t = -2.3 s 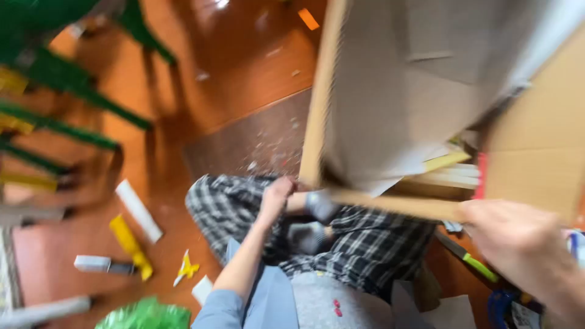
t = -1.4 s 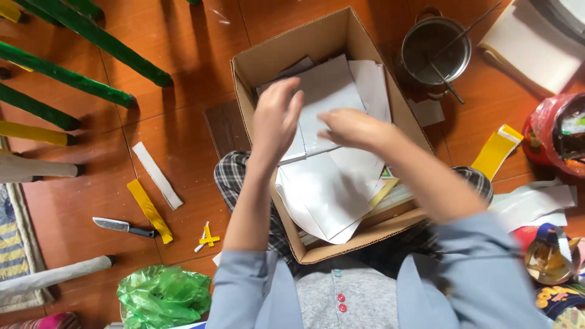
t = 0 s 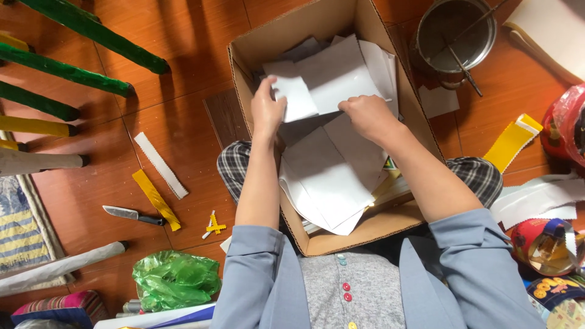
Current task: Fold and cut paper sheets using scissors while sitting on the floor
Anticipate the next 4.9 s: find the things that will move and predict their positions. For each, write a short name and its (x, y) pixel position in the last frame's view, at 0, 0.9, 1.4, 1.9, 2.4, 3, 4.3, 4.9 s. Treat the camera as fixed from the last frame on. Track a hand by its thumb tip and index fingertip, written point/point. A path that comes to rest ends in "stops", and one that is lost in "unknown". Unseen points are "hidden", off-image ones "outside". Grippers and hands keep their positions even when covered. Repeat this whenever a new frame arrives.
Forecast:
small white paper rectangle: (292, 91) (205, 175) (207, 181) stops
folded white paper sheet: (336, 75) (301, 79) (341, 57) (308, 116) (304, 102) (303, 101) (283, 93) (248, 100)
large white paper sheets: (334, 174) (334, 174) (334, 174) (334, 174) (349, 141) (350, 139) hidden (554, 143)
left hand: (282, 102)/(274, 79) (208, 190)/(201, 180) (295, 93)/(295, 84) (292, 138)/(275, 105) (273, 129)/(270, 98) (272, 130)/(268, 98) (257, 128)/(248, 105) (228, 137)/(210, 119)
right hand: (361, 116)/(347, 113) (355, 93)/(348, 87) (397, 85)/(388, 81) (302, 159)/(294, 153) (376, 110)/(376, 92) (379, 98)/(377, 89) unknown

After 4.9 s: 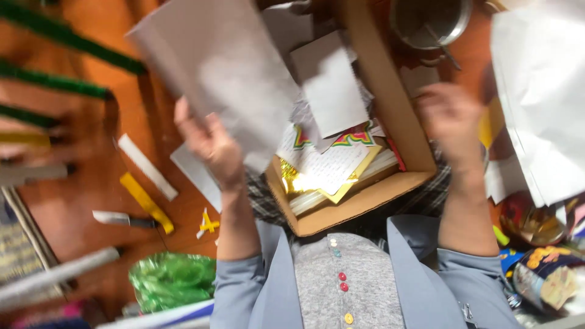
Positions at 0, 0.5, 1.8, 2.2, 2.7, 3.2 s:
folded white paper sheet: (224, 73) (232, 106) (221, 94) (217, 90) (321, 116) (321, 116)
folded yellow paper: (356, 172) (356, 172) (326, 136) (388, 150) (460, 151) (392, 89)
bunch of mixed paper scraps: (329, 110) (329, 110) (327, 95) (330, 180) stops
left hand: (208, 117)/(187, 97) (206, 132)/(185, 117) (203, 126)/(175, 115) (198, 126)/(169, 116) (281, 118)/(265, 91) (329, 168)/(330, 147)
right hand: (428, 103)/(426, 95) (337, 201)/(315, 173) (342, 134)/(341, 136) (421, 129)/(419, 129) (539, 152)/(527, 142) (464, 150)/(444, 130)

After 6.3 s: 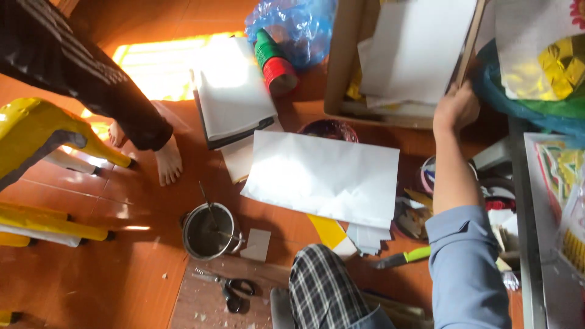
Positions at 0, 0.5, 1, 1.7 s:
cardboard box: (407, 50) (417, 66) (397, 100) hidden
right hand: (456, 83)/(458, 90) (460, 106)/(462, 116) (388, 136)/(386, 128) outside

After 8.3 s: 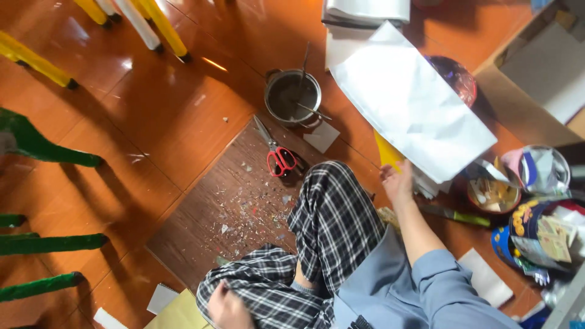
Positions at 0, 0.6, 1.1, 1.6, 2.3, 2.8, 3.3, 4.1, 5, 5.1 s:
large white paper sheets: (411, 101) (417, 97) hidden hidden (208, 154) stops
left hand: (230, 283)/(230, 271) (295, 254)/(295, 255) (293, 256)/(293, 253) (296, 234)/(295, 231) outside outside outside outside outside outside
right hand: (402, 161)/(397, 166) (430, 124)/(417, 114) unknown

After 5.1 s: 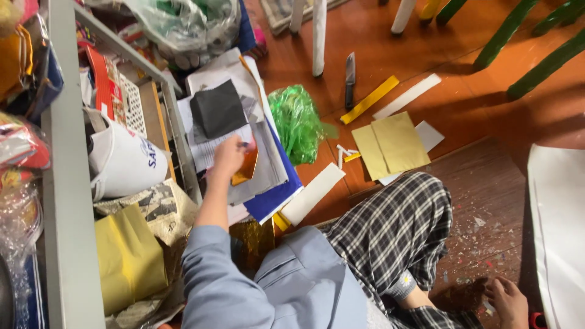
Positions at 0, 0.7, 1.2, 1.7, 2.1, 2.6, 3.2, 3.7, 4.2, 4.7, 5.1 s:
stack of printed and pink sheets: (212, 142) (206, 113) (448, 138) (417, 289) (424, 294) (433, 281) (442, 264) (434, 278) (457, 290) (464, 299) (468, 302)
black paper piece: (218, 110) (270, 108) (317, 107) (361, 108) (361, 108) (348, 103) (275, 21) (240, 120) hidden hidden hidden
red-handled scissors: (537, 321) (537, 321) (537, 321) (537, 321) (537, 321) (537, 321) (537, 321) (537, 321) (537, 321) outside outside
left hand: (240, 148)/(240, 147) (189, 37)/(193, 37) (467, 205)/(477, 210) outside (439, 275)/(440, 278) (373, 139)/(369, 129) (254, 36)/(258, 34) (246, 149)/(254, 145) (473, 203)/(481, 210) (476, 256)/(484, 246) (480, 257)/(488, 255)
right hand: (494, 277)/(492, 276) (491, 273)/(488, 272) (512, 292)/(515, 286) (490, 277)/(500, 266) (454, 255)/(467, 245) (485, 266)/(488, 258) (485, 256)/(491, 250) (473, 262)/(478, 256) (521, 317)/(523, 317) (536, 318)/outside outside

